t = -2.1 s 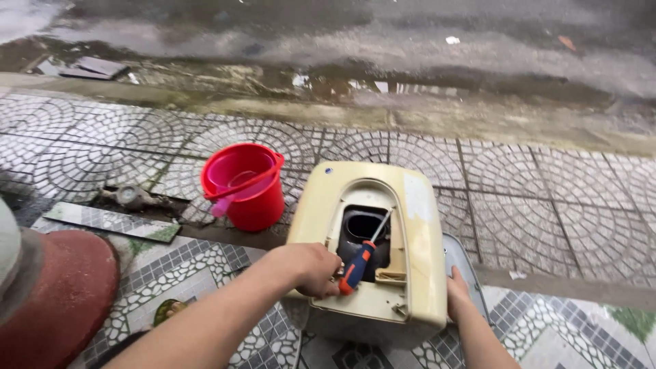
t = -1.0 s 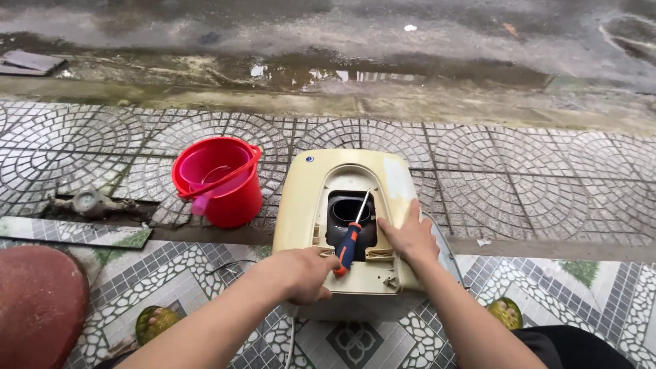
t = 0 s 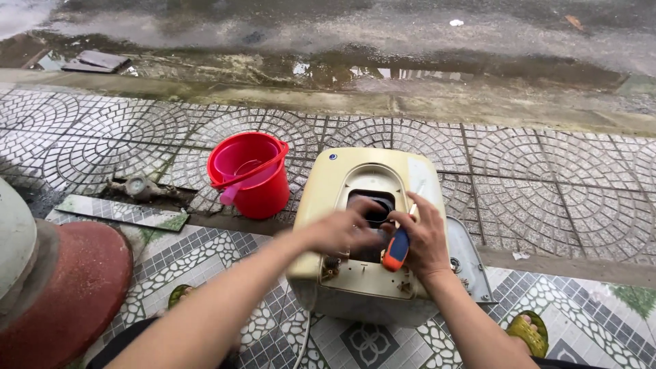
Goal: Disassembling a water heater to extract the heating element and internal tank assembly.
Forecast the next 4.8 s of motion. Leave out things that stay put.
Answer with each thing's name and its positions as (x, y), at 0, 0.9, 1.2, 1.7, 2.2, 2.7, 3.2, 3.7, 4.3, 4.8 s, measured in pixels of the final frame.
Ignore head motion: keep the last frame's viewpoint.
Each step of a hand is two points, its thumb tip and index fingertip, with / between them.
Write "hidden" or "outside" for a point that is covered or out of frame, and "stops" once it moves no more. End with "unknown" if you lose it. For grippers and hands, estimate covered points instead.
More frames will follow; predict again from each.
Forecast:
blue and orange screwdriver: (399, 244) (404, 240) (405, 239) (405, 238) (401, 240) (399, 240) (409, 229) stops
pink plastic water scoop: (244, 166) (244, 166) (246, 160) (245, 157) (247, 156) (253, 154) (254, 157) (246, 158) (242, 164) (246, 165)
left hand: (372, 240)/(366, 241) (242, 157)/(222, 141) (244, 178)/(229, 188) (269, 162)/(265, 178) (296, 156)/(279, 148) (309, 163)/(295, 148) (253, 184)/(234, 181) (288, 175)/(278, 176) (233, 180)/(231, 184) (244, 184)/(247, 187)
right hand: (394, 223)/(387, 215) (389, 227)/(397, 221) (389, 225)/(398, 220) (392, 220)/(408, 225) (396, 226)/(407, 226) (396, 226)/(405, 224) (402, 214)/(409, 217) stops

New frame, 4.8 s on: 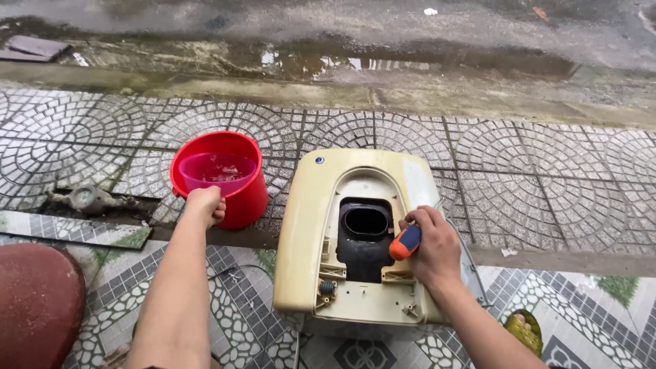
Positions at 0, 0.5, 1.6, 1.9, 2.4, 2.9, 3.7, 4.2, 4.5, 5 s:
blue and orange screwdriver: (409, 239) (435, 246) (424, 244) stops
pink plastic water scoop: (216, 174) (200, 138) (286, 190) (302, 192) (316, 179) (324, 177) (363, 137) (212, 108) (171, 155) (199, 165)
left hand: (215, 194)/(219, 197) (167, 162)/(163, 171) (231, 245)/(229, 231) (254, 235)/(247, 217) (268, 219)/(260, 200) (282, 228)/(273, 199) (288, 229)/(285, 183) (196, 175)/(190, 163) (172, 194)/(158, 187) (188, 189)/(171, 184)
right hand: (400, 224)/(409, 225) (438, 249)/(433, 235) (429, 257)/(427, 236) (430, 258)/(428, 236) (430, 258)/(428, 237) (430, 257)/(428, 236) (433, 259)/(431, 238) (432, 258)/(430, 238) stops

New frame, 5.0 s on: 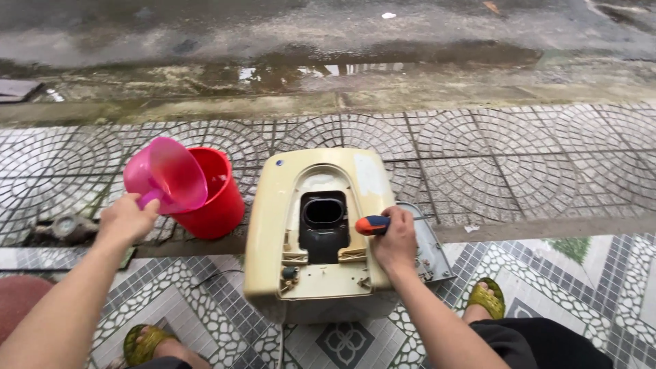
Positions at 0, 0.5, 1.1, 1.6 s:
pink plastic water scoop: (165, 177) (197, 184) (189, 185) (186, 180)
left hand: (157, 200)/(142, 198) (170, 208)/(146, 203) (184, 215)/(181, 220) (173, 207)/(163, 204)

